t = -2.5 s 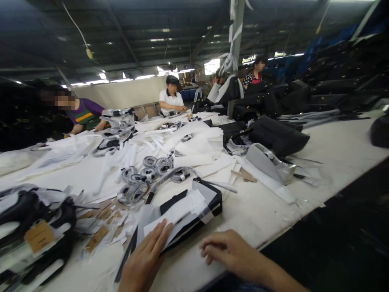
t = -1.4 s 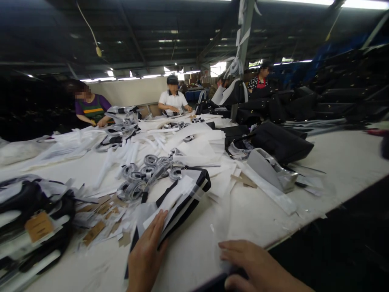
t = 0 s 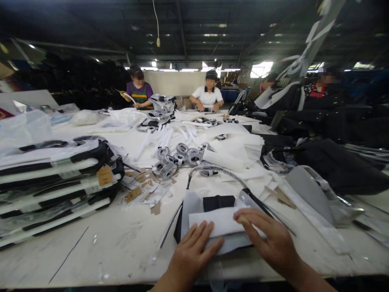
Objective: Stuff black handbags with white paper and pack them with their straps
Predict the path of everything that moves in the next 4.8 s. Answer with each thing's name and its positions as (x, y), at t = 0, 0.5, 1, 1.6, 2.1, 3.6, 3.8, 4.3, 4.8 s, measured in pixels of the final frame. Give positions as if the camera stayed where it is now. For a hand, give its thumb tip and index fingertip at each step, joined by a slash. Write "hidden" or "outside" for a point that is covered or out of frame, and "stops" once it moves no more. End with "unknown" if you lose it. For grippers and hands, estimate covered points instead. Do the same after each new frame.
left hand: (210, 244)/(223, 237) (213, 253)/(225, 247) (213, 252)/(223, 245) stops
right hand: (245, 223)/(236, 221) (199, 188)/(203, 194) (209, 216)/(202, 216) (202, 208)/(201, 201) (202, 190)/(203, 196) (198, 182)/(200, 184) (197, 185)/(196, 186) (203, 212)/(198, 213) (208, 227)/(199, 227)

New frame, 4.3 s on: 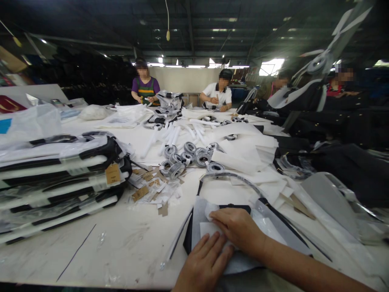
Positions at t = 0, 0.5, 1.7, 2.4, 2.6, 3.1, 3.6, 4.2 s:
black handbag wrapped in white paper: (238, 237) (240, 235) (242, 237) (244, 233) (245, 231) (243, 232) (235, 232) (235, 232)
left hand: (223, 260)/(233, 248) (223, 259)/(231, 244) (221, 278)/(222, 241) (215, 266)/(223, 237) (217, 270)/(224, 247) (216, 266)/(220, 255) (215, 263)/(217, 258) (213, 260)/(221, 253)
right hand: (215, 218)/(210, 219) (223, 237)/(212, 236) (241, 255)/(226, 249) (240, 257)/(225, 251) (240, 264)/(223, 257) (233, 236)/(222, 234) (218, 215)/(209, 211) (215, 201)/(212, 206)

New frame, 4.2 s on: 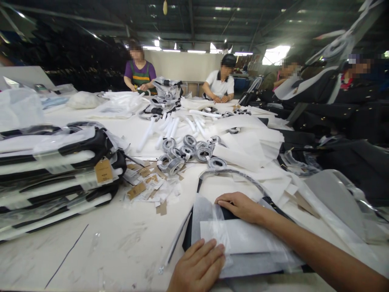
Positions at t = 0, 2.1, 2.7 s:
black handbag wrapped in white paper: (240, 235) (248, 242) (243, 242)
strip of clear tape: hidden outside (221, 258)
left hand: (217, 268)/(224, 258) (214, 272)/(227, 261) (210, 274)/(220, 265)
right hand: (218, 201)/(214, 206) outside (219, 233)/(215, 234)

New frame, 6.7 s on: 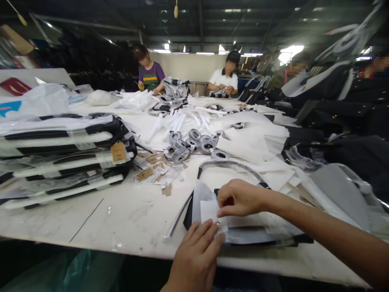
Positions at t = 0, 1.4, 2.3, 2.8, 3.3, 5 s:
left hand: (210, 251)/(225, 236) (213, 246)/(222, 235) (214, 242)/(223, 234) (220, 241)/(221, 232) (209, 187)/(211, 183) unknown
right hand: (218, 217)/(223, 214) (204, 187)/(212, 190) (205, 185)/(202, 185) (219, 219)/(214, 200) (228, 217)/(217, 204) outside

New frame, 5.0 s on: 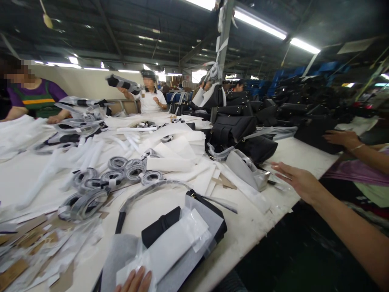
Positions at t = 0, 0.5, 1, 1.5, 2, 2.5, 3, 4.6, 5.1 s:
black handbag wrapped in white paper: hidden hidden (166, 253) (160, 263) (160, 262) (155, 260) (158, 256) (168, 254) (169, 255)
right hand: (278, 164)/(272, 167) (272, 183)/(273, 187) (203, 264)/(200, 263) (139, 275)/(144, 269) (143, 263)/(145, 257) (139, 268)/(144, 244) (141, 265)/(140, 237) (137, 239)/(134, 239) unknown

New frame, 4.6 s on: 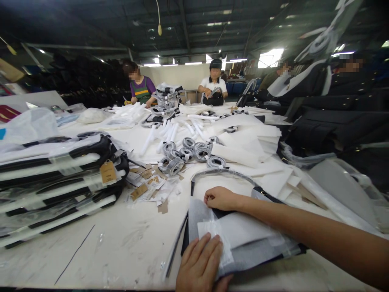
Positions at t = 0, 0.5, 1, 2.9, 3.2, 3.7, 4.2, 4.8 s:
black handbag wrapped in white paper: (238, 232) (243, 233) (244, 225) outside outside outside outside (276, 272)
coiled strap in plastic wrap: (216, 162) (216, 162) (216, 162) (216, 158) (218, 156) (230, 173) (240, 169) (228, 153)
left hand: (226, 271)/(222, 245) (189, 220)/(187, 205) (172, 240)/(161, 191) (231, 193)/(225, 171) (251, 178)/(242, 174) (300, 199)/(249, 181) (299, 194)/(261, 178) (260, 158)/(246, 145)

